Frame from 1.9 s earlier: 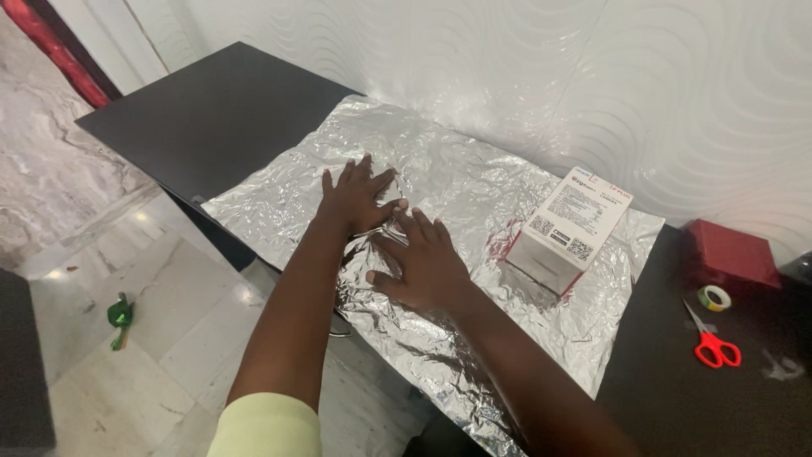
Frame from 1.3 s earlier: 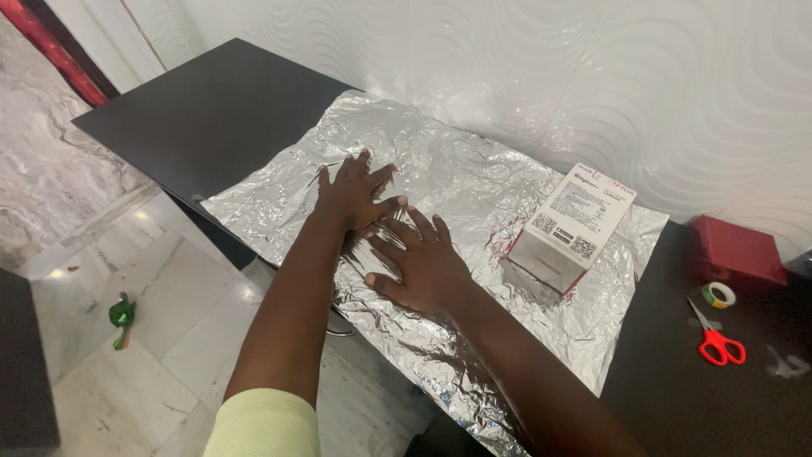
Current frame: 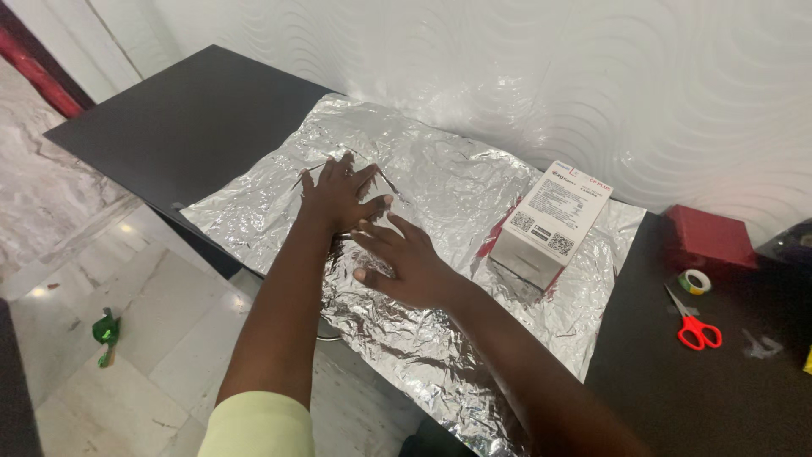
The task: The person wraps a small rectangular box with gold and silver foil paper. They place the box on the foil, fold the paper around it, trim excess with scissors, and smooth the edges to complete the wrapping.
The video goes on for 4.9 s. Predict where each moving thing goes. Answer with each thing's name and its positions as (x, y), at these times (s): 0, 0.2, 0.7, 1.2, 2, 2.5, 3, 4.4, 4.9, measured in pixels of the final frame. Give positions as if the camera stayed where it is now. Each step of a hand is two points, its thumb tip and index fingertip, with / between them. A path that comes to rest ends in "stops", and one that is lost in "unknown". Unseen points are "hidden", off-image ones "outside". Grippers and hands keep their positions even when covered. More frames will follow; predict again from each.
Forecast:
gold and silver foil sheet: (419, 248) (413, 248) (411, 241) (426, 247) (420, 242) (425, 247) (427, 249) (419, 264) (411, 263)
white and red printed box: (549, 225) (549, 225) (569, 212) (541, 216) (556, 206) (572, 211) (565, 216) (544, 238) (557, 236)
left hand: (391, 202)/(373, 166) (388, 199)/(373, 165) (385, 198)/(368, 164) (491, 166)/(467, 147) (562, 264)/(548, 201) (617, 305)/(580, 230) (569, 272)/(565, 265) (518, 231)/(494, 201) (566, 292)/(527, 205)
right hand: (357, 276)/(356, 234) (426, 262)/(426, 226) (543, 250)/(554, 223) (612, 240)/(597, 223) (592, 251)/(618, 228) (613, 234)/(628, 211) (611, 236)/(620, 207) (601, 226)/(616, 208) (590, 245)/(615, 209)

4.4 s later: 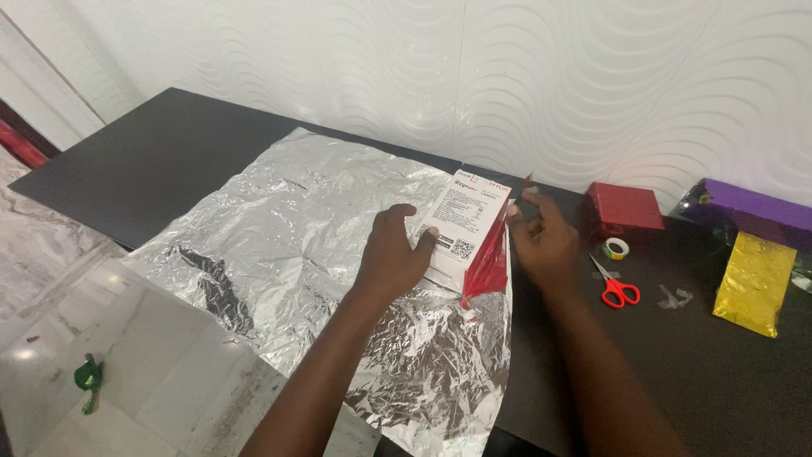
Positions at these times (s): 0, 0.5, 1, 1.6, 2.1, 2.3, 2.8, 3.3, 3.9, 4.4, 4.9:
gold and silver foil sheet: (362, 269) (362, 269) (364, 267) (369, 267) (377, 284) (377, 301) (433, 303) (440, 297) (456, 296) (455, 286) (452, 287)
white and red printed box: (463, 228) (471, 226) (465, 240) (470, 247) (481, 243) (489, 232) (485, 211) hidden hidden hidden hidden
left hand: (435, 226)/(412, 201) (482, 275)/(440, 201) (492, 308)/(449, 242) (464, 303)/(456, 249) (493, 318)/(475, 250) (513, 309)/(491, 235) (509, 272)/(508, 231) (435, 216)/(453, 180) (436, 206)/(447, 189) (447, 244)/(442, 221) (435, 240)/(430, 235)
right hand: (510, 211)/(524, 193) (518, 230)/(538, 194) (525, 221)/(557, 195) (534, 217)/(578, 193) (494, 232)/(515, 173) (502, 219)/(511, 160) (496, 219)/(499, 148) (468, 234)/(449, 201) (487, 212)/(495, 198) (466, 256)/(485, 232) (480, 249)/(479, 204)

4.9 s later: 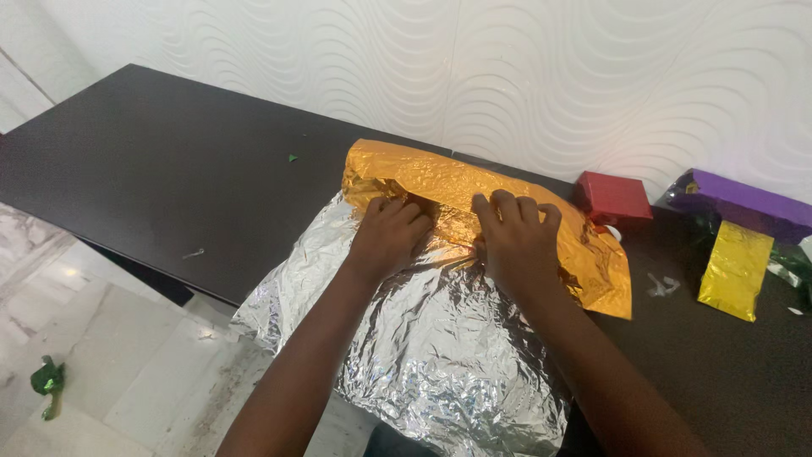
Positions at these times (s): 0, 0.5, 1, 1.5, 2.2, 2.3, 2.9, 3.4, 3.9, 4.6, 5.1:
gold and silver foil sheet: (444, 279) (445, 274) (444, 273) (441, 257) (414, 248) (409, 245) (394, 233) (391, 240) (387, 235) (380, 246) (384, 242)
red-handled scissors: (628, 268) (628, 268) (628, 268) (628, 268) (628, 268) (622, 265) (603, 257) (617, 244) (576, 237) (414, 339) (436, 357)
left hand: (429, 233)/(425, 228) (424, 222)/(441, 190) (423, 214)/(441, 187) (434, 237)/(417, 210) (418, 231)/(404, 201) (405, 229)/(394, 198) (404, 263)/(394, 243) (406, 306)/(390, 277) (402, 299)/(388, 272) (391, 310)/(383, 287) (402, 363)/(393, 339)
right hand: (476, 242)/(477, 196) (476, 239)/(478, 196) (476, 238)/(477, 197) (483, 224)/(482, 183) (518, 208)/(533, 190) (567, 219)/(573, 215) (592, 270)/(605, 250) (621, 245)/(630, 252) (615, 224)/(603, 229) (440, 332)/(443, 328) (461, 352)/(468, 347)

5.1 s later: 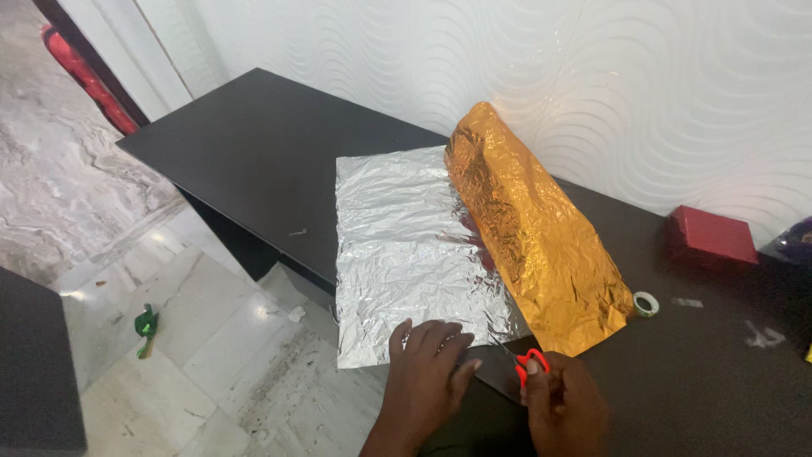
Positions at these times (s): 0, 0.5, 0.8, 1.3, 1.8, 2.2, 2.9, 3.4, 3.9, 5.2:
red-handled scissors: (524, 362) (522, 376) (512, 368) (509, 373) (512, 370) (517, 368) (503, 350) (498, 334) (493, 313) (477, 262)
left hand: (475, 365)/(469, 340) (479, 352)/(475, 346) (476, 349)/(473, 342) (481, 354)/(475, 340) (479, 344)/(476, 338) (479, 345)/(476, 338) (480, 347)/(478, 340) (479, 353)/(479, 338) (476, 355)/(478, 339) (474, 348)/(472, 336)
right hand: (533, 367)/(539, 364) (526, 382)/(532, 377) (511, 376)/(521, 372) (507, 379)/(517, 368) (518, 376)/(526, 371) (523, 372)/(533, 367) (503, 357)/(514, 349) (498, 338)/(507, 331) (493, 317)/(500, 312) (473, 262)/(481, 257)

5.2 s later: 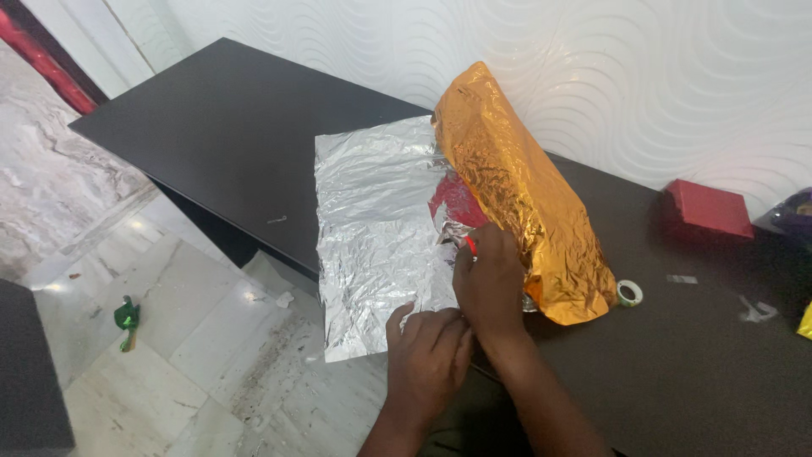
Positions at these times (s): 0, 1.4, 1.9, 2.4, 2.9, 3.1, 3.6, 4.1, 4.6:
red-handled scissors: (469, 245) (473, 261) (473, 259) (470, 253) (468, 253) (468, 253) (468, 254) (498, 262) (479, 254)
left hand: (468, 334)/(465, 322) (444, 255)/(445, 243) (446, 250)/(443, 247) (445, 250)/(445, 246) (447, 248)/(446, 244) (446, 247)/(445, 244) (443, 249)/(444, 244) (445, 247)/(447, 240) (443, 249)/(442, 248)
right hand: (465, 245)/(473, 239) (475, 266)/(482, 262) (475, 264)/(484, 259) (470, 256)/(480, 249) (466, 254)/(476, 247) (467, 255)/(477, 251) (468, 257)/(476, 252) (506, 270)/(515, 265) (484, 250)/(487, 249)

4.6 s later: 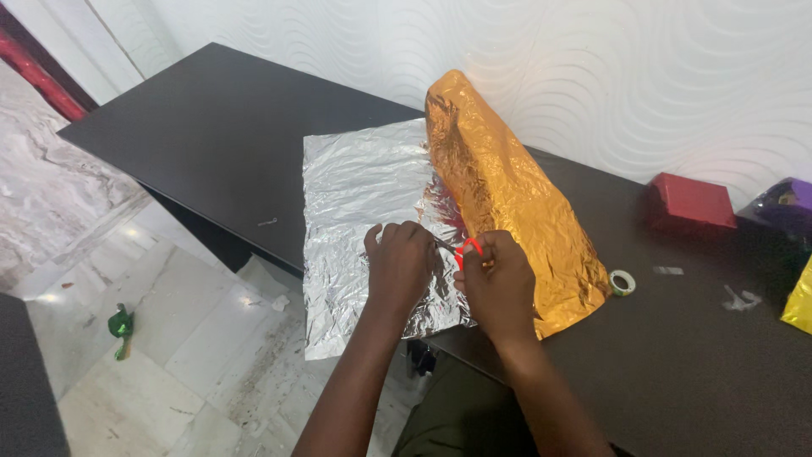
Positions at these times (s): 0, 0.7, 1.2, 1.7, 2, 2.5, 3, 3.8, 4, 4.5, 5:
red-handled scissors: (463, 251) (461, 244) (454, 245) (452, 241) (450, 236) (448, 228) (447, 215) (444, 213) (443, 217) (447, 224) (443, 225)
right hand: (467, 247)/(471, 247) (462, 244)/(469, 241) (454, 249)/(460, 244) (451, 245)/(460, 241) (448, 239)/(456, 235) (445, 232)/(456, 227) (444, 218)/(453, 210) (442, 214)/(450, 208) (441, 217)/(451, 214) (442, 226)/(451, 223) (439, 228)/(448, 222)

